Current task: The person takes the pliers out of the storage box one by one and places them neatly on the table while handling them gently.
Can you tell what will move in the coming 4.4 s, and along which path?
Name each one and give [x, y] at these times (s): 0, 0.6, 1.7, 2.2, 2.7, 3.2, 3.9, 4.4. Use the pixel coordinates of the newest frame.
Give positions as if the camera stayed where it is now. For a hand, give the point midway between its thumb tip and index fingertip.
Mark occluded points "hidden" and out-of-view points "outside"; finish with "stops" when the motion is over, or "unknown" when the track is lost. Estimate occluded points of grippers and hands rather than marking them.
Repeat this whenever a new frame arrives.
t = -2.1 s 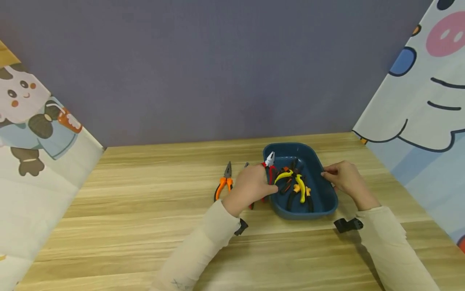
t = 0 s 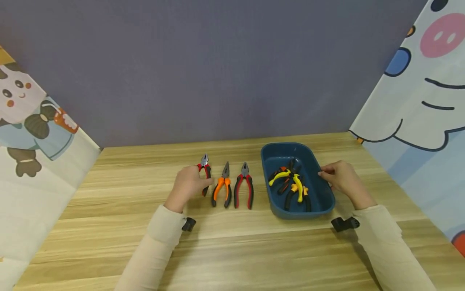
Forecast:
left hand: [208, 185] [204, 187] [208, 191] [208, 192] [209, 192] [209, 193] [212, 185] [233, 180]

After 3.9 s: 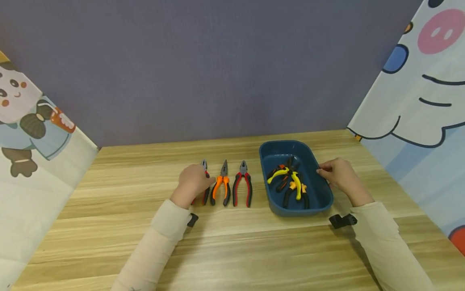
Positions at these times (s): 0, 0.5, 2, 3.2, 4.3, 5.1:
left hand: [211, 183] [231, 178] [291, 182] [297, 185] stops

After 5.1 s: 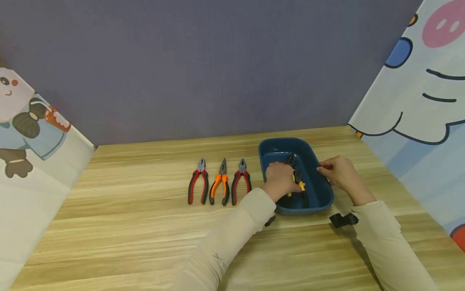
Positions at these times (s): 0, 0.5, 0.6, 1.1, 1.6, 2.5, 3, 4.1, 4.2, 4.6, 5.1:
yellow needle-nose pliers: [288, 168] [291, 166] [291, 165] [291, 161] [275, 160] [237, 161] [220, 163] [193, 165] [192, 165] [187, 166] [182, 169]
left hand: [297, 185] [298, 186] [298, 185] [298, 184] [279, 183] [241, 182] [224, 182] [197, 181] [196, 181] [190, 182] [185, 183]

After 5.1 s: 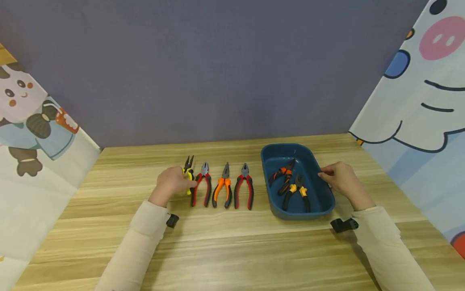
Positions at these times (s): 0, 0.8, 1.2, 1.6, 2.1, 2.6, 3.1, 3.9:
yellow needle-nose pliers: [187, 171] [182, 176] [180, 178] stops
left hand: [189, 185] [185, 191] [184, 193] [184, 194] [184, 195] [181, 190] stops

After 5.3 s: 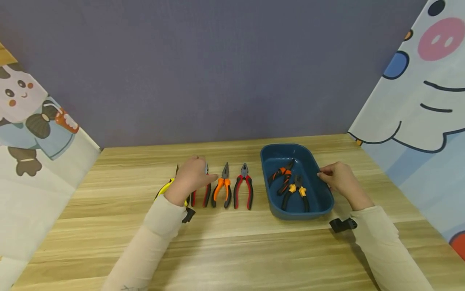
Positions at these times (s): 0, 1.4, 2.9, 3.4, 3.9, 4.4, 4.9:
left hand: [212, 174] [268, 168] [302, 203] [303, 208] [310, 203] [311, 201] [308, 199]

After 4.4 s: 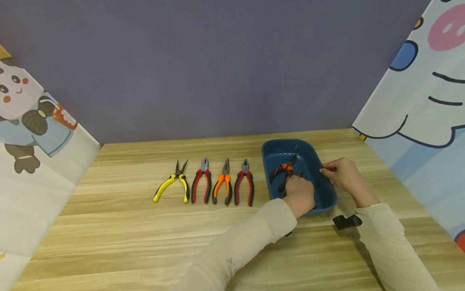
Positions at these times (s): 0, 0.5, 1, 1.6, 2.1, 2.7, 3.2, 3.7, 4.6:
black pliers with yellow-orange collars: [300, 186] [301, 185] [305, 187] [306, 179] [296, 174] [262, 171] [239, 172] [220, 174] [193, 177]
left hand: [313, 198] [310, 196] [315, 197] [311, 195] [299, 192] [262, 188] [240, 187] [222, 187] [194, 190]

